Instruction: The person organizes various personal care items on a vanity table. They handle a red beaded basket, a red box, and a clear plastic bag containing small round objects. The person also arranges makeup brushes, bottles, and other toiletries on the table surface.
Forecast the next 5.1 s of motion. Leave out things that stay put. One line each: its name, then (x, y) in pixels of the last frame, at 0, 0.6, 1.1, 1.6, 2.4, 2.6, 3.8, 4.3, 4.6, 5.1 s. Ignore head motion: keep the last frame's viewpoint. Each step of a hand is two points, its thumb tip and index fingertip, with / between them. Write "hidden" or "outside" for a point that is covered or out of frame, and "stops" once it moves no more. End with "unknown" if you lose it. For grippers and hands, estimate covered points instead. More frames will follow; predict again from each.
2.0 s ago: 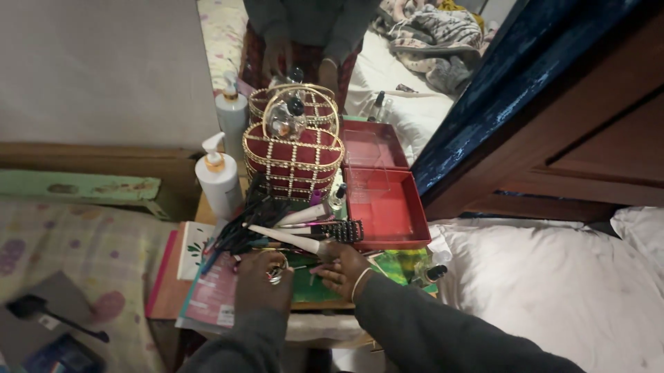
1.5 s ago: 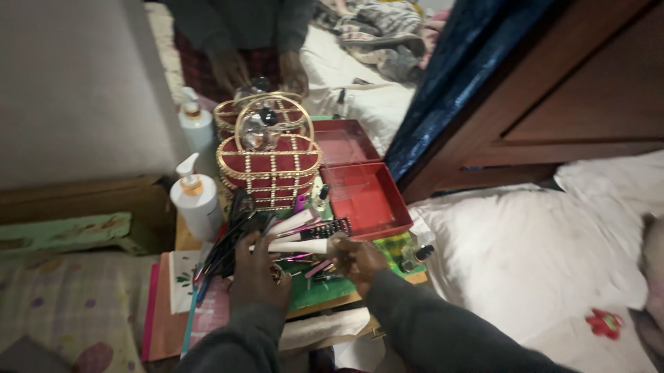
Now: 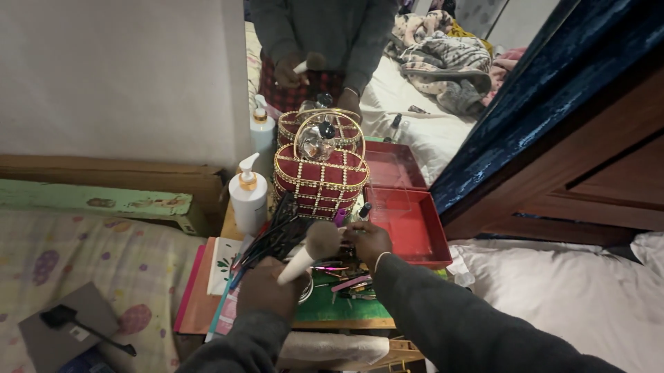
large white powder brush: (305, 258) (328, 247) (308, 266) (279, 257) (314, 241) (312, 244) (409, 198) (400, 185) (391, 184) (374, 185)
slim white makeup brush with brown bristles: hidden hidden hidden (326, 238) (345, 229) (345, 233) (412, 190) (395, 183) (386, 179) (384, 181)
small white makeup brush with pink tip: (337, 232) (350, 243) (329, 255) (294, 259) (332, 238) (331, 244) hidden hidden hidden hidden
left hand: (306, 273)/(293, 274) (334, 259)/(331, 242) (326, 283)/(316, 274) (304, 277)/(295, 273) (331, 260)/(332, 245) (328, 263)/(330, 250) (380, 247)/(354, 213) (340, 261)/(317, 241) (338, 273)/(316, 254) (332, 285)/(316, 267)
right hand: (345, 231)/(347, 227) (366, 230)/(353, 228) (345, 243)/(337, 250) (346, 238)/(346, 234) (375, 201)/(367, 198) (369, 202)/(350, 211) (419, 191)/(431, 193) (397, 177)/(403, 165) (389, 189)/(397, 175) (415, 223)/(417, 218)

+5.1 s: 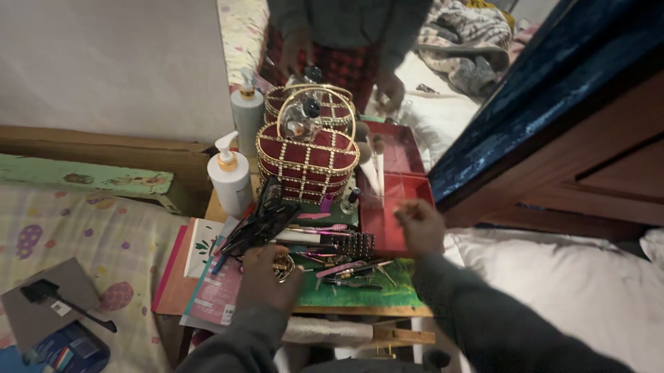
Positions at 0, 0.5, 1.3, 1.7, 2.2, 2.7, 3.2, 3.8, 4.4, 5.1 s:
black hairbrush with white handle: (332, 241) (332, 241) (380, 227) (405, 172) (358, 171) (361, 184) stops
pink toothbrush: (322, 230) (322, 230) (322, 230) (322, 230) (322, 230) (322, 230) (322, 230) (322, 230) (308, 245) (397, 168)
left hand: (299, 271)/(284, 252) (289, 294)/(278, 265) (297, 301)/(292, 247) (293, 299)/(288, 255) (276, 300)/(271, 260) (276, 301)/(270, 261) (270, 303)/(263, 261) (273, 302)/(265, 261) (273, 302)/(265, 262) (277, 295)/(269, 257)
right hand: (396, 212)/(400, 208) (356, 246)/(354, 250) (428, 229)/(433, 232) (452, 160)/(459, 167) (390, 162)/(402, 156) (408, 203)/(406, 201) (308, 259)/(311, 240) (329, 254)/(334, 241) (323, 249)/(333, 238) (428, 155)/(436, 151)

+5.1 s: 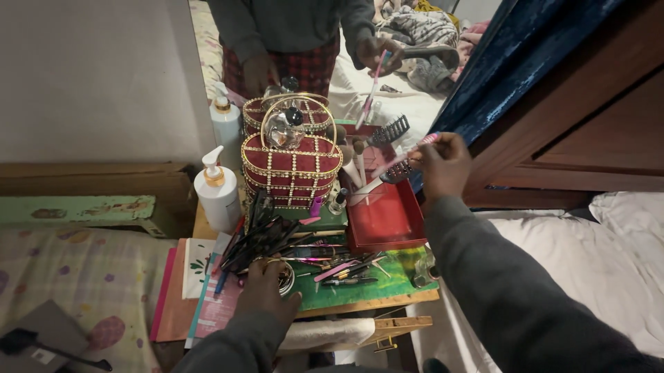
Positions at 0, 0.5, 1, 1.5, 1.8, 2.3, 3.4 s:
pink toothbrush: (399, 160) (360, 169) stops
thin pink and gold brush: (305, 259) (305, 259) (305, 259) (309, 246) (286, 252) (261, 264) (286, 257)
left hand: (298, 296)/(283, 261) (297, 298)/(281, 263) (292, 296)/(278, 264) (291, 265)/(289, 263) (285, 266)/(293, 262) (268, 273)/(280, 263) (286, 256)/(303, 249)
right hand: (423, 145)/(430, 140) (377, 172)/(376, 164) (314, 260)/(304, 253) (314, 266)/(299, 258) (324, 248)/(318, 242) (312, 253)/(313, 245) (294, 266)/(290, 254)

